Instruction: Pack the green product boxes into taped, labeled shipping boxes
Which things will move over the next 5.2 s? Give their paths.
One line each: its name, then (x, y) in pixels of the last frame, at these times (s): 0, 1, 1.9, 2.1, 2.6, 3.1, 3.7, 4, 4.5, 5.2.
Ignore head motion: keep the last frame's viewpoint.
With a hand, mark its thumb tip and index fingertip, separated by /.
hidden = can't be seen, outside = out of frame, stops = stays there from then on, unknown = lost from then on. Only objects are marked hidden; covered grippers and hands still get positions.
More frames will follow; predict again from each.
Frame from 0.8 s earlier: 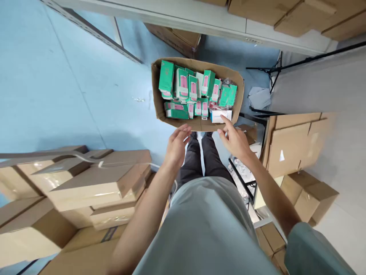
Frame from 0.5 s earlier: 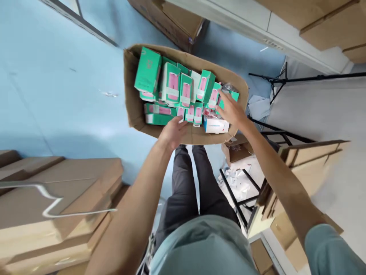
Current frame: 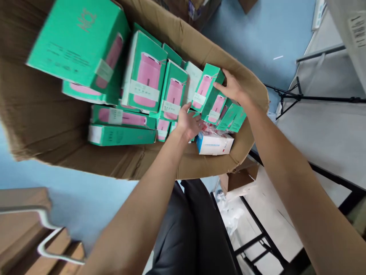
green product box with pink bottle picture: (207, 88) hidden outside outside outside outside outside outside outside outside

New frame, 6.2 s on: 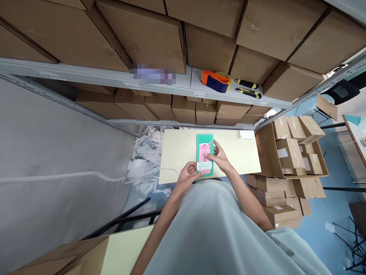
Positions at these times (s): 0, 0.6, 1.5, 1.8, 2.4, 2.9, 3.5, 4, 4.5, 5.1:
green product box with pink bottle picture: (205, 156) (206, 153) (211, 154) (211, 152) (209, 149) (206, 159) (218, 143) (215, 155) (202, 158) (173, 143)
left hand: (205, 172)/(196, 167) (206, 168)/(205, 161) (208, 168)/(211, 164) (209, 166)/(201, 159) (199, 159)/(201, 159) (190, 145)/(196, 148) (215, 159)/(207, 141) (221, 153)/(215, 138) (194, 155)/(191, 151) (170, 156)/(171, 156)
right hand: (202, 156)/(209, 137) (212, 151)/(208, 141) (216, 153)/(211, 149) (213, 151)/(216, 135) (209, 160)/(213, 142) (205, 178)/(209, 172) (229, 137)/(225, 139) (215, 161)/(207, 169) (211, 159)/(213, 163) (178, 137)/(182, 132)

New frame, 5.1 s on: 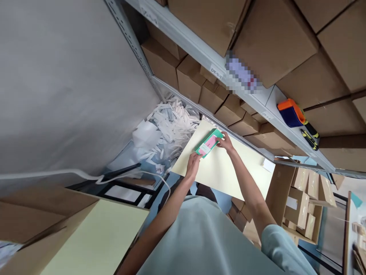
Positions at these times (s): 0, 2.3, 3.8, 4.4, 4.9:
brown cardboard shipping box: hidden outside outside (236, 196) (251, 175)
right hand: (215, 138)/(219, 134) outside outside (280, 180)/(269, 168) (291, 199)/(281, 182)

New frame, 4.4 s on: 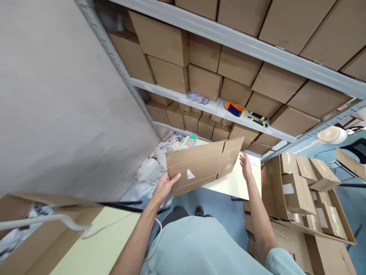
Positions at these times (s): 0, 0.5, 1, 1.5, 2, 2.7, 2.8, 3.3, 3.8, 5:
brown cardboard shipping box: (204, 164) (219, 151) (222, 151) (226, 148) (224, 146) (223, 148) (223, 148) (222, 149) (220, 151) (218, 149)
left hand: (181, 173)/(180, 167) (196, 150)/(200, 144) (201, 143)/(207, 145) (206, 144)/(204, 146) (204, 149)/(204, 148) (217, 150)/(214, 145) (219, 150)/(210, 139) (211, 150)/(211, 147) (209, 149)/(208, 148) (211, 143)/(211, 146)
right hand: (246, 153)/(241, 151) (262, 166)/(256, 159) (251, 161)/(244, 160) (244, 163)/(243, 166) (241, 159)/(242, 154) (226, 166)/(228, 161) (228, 164)/(233, 157) (232, 161)/(235, 154) (233, 160)/(233, 158) (234, 150)/(235, 149)

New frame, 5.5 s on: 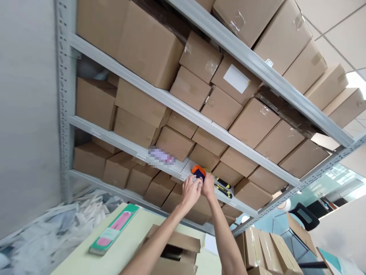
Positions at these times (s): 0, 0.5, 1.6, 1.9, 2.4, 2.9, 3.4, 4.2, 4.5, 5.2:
orange and blue tape dispenser: (199, 173) (202, 176) (181, 264) (174, 269) outside outside outside outside outside outside
left hand: (199, 184)/(202, 185) (188, 205)/(192, 203) (151, 272)/(157, 253) (142, 267)/(154, 249) outside/(155, 267) outside outside/(169, 264) unknown
right hand: (202, 178)/(205, 172) (201, 181)/(205, 178) outside outside outside outside outside outside outside outside

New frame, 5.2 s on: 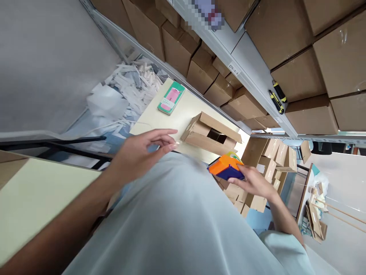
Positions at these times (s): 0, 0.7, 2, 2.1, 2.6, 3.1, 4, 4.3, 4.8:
brown cardboard shipping box: (210, 135) (211, 131) (206, 130) (206, 130) (206, 131) (203, 129) (203, 129) (210, 132) (214, 135)
orange and blue tape dispenser: (228, 168) (234, 137) (223, 133) (222, 134) (221, 135) (218, 134) (219, 135) (220, 133) (226, 137)
left hand: (181, 143)/(179, 135) (197, 122)/(195, 114) (186, 120)/(180, 107) (189, 122)/(183, 110) (197, 128)/(196, 127) (201, 70)/(197, 57) (207, 58)/(200, 47) (202, 125)/(200, 119) (197, 119)/(195, 123)
right hand: (227, 179)/(236, 179) (235, 143)/(237, 147) (218, 138)/(226, 144) (218, 138)/(226, 143) (217, 140)/(224, 144) (213, 138)/(221, 143) stops

